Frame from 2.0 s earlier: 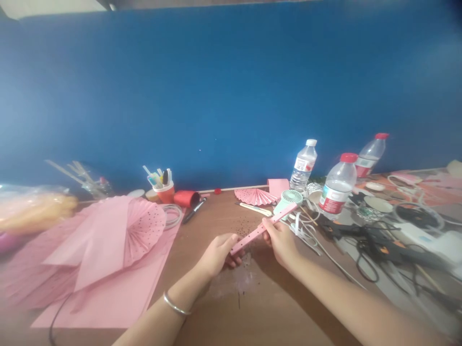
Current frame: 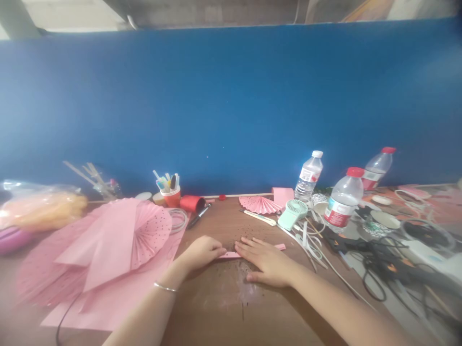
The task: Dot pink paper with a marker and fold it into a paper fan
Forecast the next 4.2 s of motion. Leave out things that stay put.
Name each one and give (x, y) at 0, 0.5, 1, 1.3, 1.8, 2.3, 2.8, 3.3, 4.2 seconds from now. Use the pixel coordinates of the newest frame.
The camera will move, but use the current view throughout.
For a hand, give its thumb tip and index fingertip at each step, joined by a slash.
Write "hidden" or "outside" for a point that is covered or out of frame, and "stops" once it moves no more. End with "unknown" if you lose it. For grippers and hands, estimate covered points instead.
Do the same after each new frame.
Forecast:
pleated pink dotted paper: (251, 252) (250, 250) (249, 251) (250, 251) (251, 252) (250, 252) (246, 249) (233, 218) (239, 251)
left hand: (225, 250)/(215, 260) (221, 237)/(212, 251) (208, 227)/(207, 231) (190, 229)/(190, 215) (212, 235)/(219, 233) (230, 254)/(233, 245) (238, 250)/(235, 251) (225, 234)/(224, 244) (240, 251)/(243, 244)

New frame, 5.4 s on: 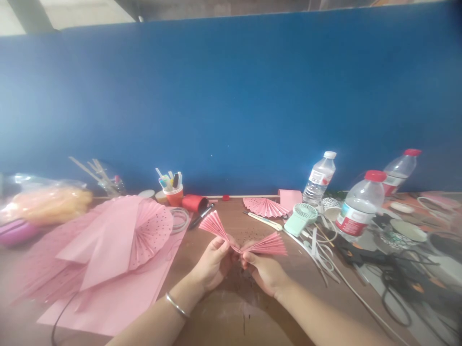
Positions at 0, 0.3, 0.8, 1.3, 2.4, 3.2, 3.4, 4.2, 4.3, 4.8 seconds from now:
pleated pink dotted paper: (240, 249) (239, 249) (238, 242) (243, 235) (243, 229) (243, 249) (243, 250) (243, 236) (243, 236) (242, 226)
left hand: (229, 242)/(233, 249) (233, 244)/(235, 254) (233, 238)/(234, 238) (239, 248)/(238, 242) stops
right hand: (244, 253)/(244, 256) (242, 255)/(243, 260) (242, 247)/(241, 249) (242, 248)/(241, 249) (241, 246)/(240, 249) (239, 254)/(239, 259) (240, 254)/(238, 257) (241, 250)/(240, 248) stops

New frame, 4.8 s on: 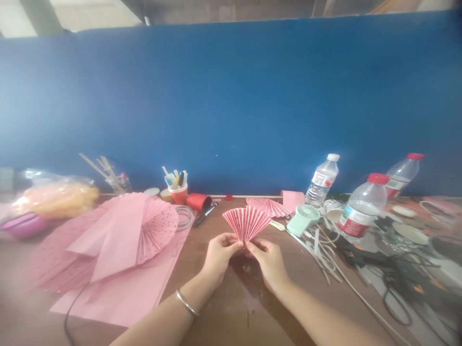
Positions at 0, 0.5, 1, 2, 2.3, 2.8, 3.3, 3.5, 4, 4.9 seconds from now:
pleated pink dotted paper: (246, 224) (243, 224) (251, 227) (251, 241) (252, 241) (259, 240) (261, 241) (261, 235) (261, 230) (253, 228)
right hand: (248, 242)/(244, 243) (246, 245)/(242, 238) (245, 245)/(243, 243) (243, 249)/(243, 249) (244, 246)/(243, 246) (249, 242)/(247, 241) (249, 243)/(245, 237) (245, 252)/(240, 239) (252, 241)/(250, 241) (251, 239)/(250, 245)

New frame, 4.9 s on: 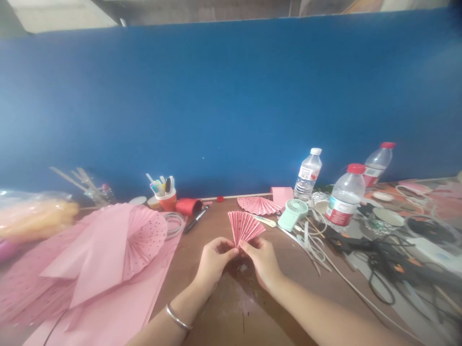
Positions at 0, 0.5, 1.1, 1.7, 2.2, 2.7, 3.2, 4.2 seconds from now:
pleated pink dotted paper: (243, 229) (243, 229) (243, 229) (243, 229) (243, 229) (243, 230) (253, 238) (240, 235)

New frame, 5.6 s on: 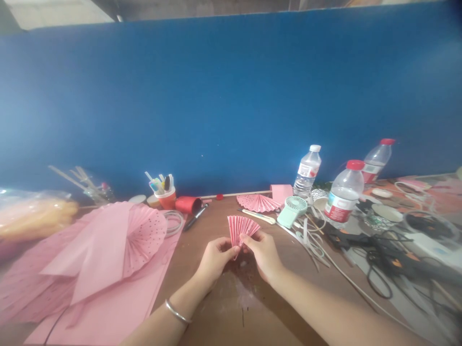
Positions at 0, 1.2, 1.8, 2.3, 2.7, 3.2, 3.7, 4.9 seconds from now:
pleated pink dotted paper: (241, 232) (243, 240) (249, 243) (242, 236) (240, 239) (240, 241) (239, 242) (237, 253)
left hand: (239, 247)/(240, 252) (245, 267)/(250, 268) (243, 256)/(246, 256) (235, 246)/(234, 258) (238, 246)/(240, 256) (237, 242)/(237, 258) (235, 239)/(238, 256) (236, 245)/(239, 266)
right hand: (242, 234)/(240, 237) (235, 248)/(233, 237) (246, 230)/(248, 241) (245, 235)/(240, 230) (241, 237)/(238, 239) (240, 238)/(236, 235) (243, 239)/(241, 238) (241, 237)/(243, 258)

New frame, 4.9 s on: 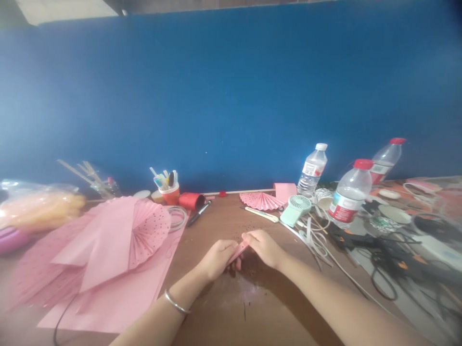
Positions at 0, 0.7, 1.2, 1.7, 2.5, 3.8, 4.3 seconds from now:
pleated pink dotted paper: (240, 249) (243, 239) (243, 229) (239, 230) (229, 229) (242, 238) (244, 242)
left hand: (239, 241)/(241, 262) (239, 242)/(240, 254) (234, 237)/(232, 229) (230, 233)/(230, 229) (233, 236)/(232, 239) (239, 242)/(236, 254) (242, 244)/(239, 258)
right hand: (244, 233)/(245, 254) (249, 226)/(254, 243) (257, 217)/(263, 230) (252, 223)/(259, 236) (247, 229)/(248, 240) (242, 242)/(240, 228) (243, 245)/(251, 242)

